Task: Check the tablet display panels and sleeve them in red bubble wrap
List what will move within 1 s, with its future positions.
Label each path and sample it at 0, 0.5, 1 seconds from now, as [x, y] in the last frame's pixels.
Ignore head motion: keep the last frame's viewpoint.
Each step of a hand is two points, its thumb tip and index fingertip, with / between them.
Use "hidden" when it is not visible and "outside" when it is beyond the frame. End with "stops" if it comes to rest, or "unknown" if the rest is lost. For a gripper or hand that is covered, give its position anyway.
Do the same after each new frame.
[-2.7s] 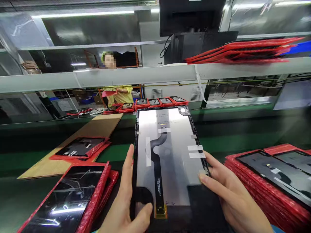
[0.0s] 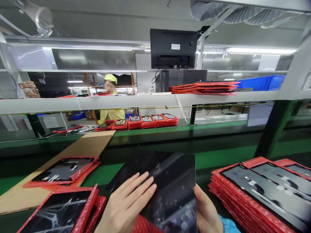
black tablet display panel: [158, 191] [168, 186] [153, 184]
right hand: [193, 186]/[172, 170] [202, 207]/[173, 172] [189, 192]/[172, 173]

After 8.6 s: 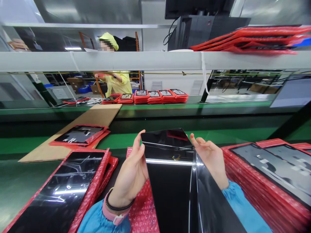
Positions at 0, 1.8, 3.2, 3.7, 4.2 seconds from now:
black tablet display panel: [177, 184] [155, 190] [154, 193] [63, 206] [56, 202]
red bubble wrap sleeve: [143, 206] [143, 206] [155, 191] [66, 211] [57, 206]
left hand: [145, 143]/[144, 130] [140, 162]/[136, 156] [135, 203]/[131, 179] [54, 179]/[68, 167] [53, 173]/[54, 165]
right hand: [202, 144]/[211, 149] [181, 164]/[179, 164] unknown

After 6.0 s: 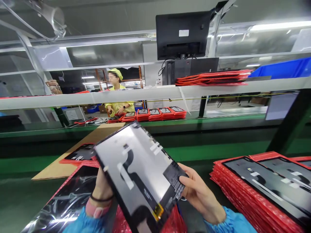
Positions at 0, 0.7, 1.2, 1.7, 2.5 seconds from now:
black tablet display panel: [141, 175] [151, 157] [154, 159] [156, 161] [145, 173]
left hand: [112, 152]/[125, 156] [145, 180]/[125, 151] [147, 187]/[126, 149] [143, 193]/[133, 151] [135, 163]/[129, 153]
right hand: [177, 179]/[170, 168] [174, 183]/[169, 163] [175, 186]/[172, 164] [176, 188]/[173, 164] [171, 186]/[164, 178]

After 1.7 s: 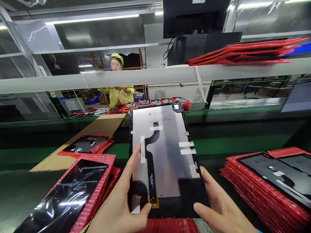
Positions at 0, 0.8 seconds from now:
black tablet display panel: [165, 161] [151, 173]
left hand: [150, 203]/[137, 148] [140, 164]/[131, 149]
right hand: [196, 200]/[186, 164] [188, 195]/[176, 180]

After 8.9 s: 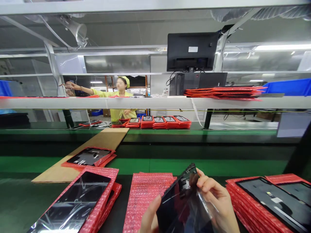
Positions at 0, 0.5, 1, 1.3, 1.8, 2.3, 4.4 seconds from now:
black tablet display panel: [184, 206] [183, 206] [184, 206] [182, 208] [178, 218] [181, 221] outside
red bubble wrap sleeve: [146, 197] [146, 197] [146, 197] [146, 197] [146, 197] [146, 197] outside
right hand: [203, 190]/[205, 195] [206, 189]/[208, 195] [206, 190]/[211, 196] [208, 185]/[213, 190] [205, 182]/[211, 184] [196, 177]/[196, 175] [186, 211]/[183, 213]

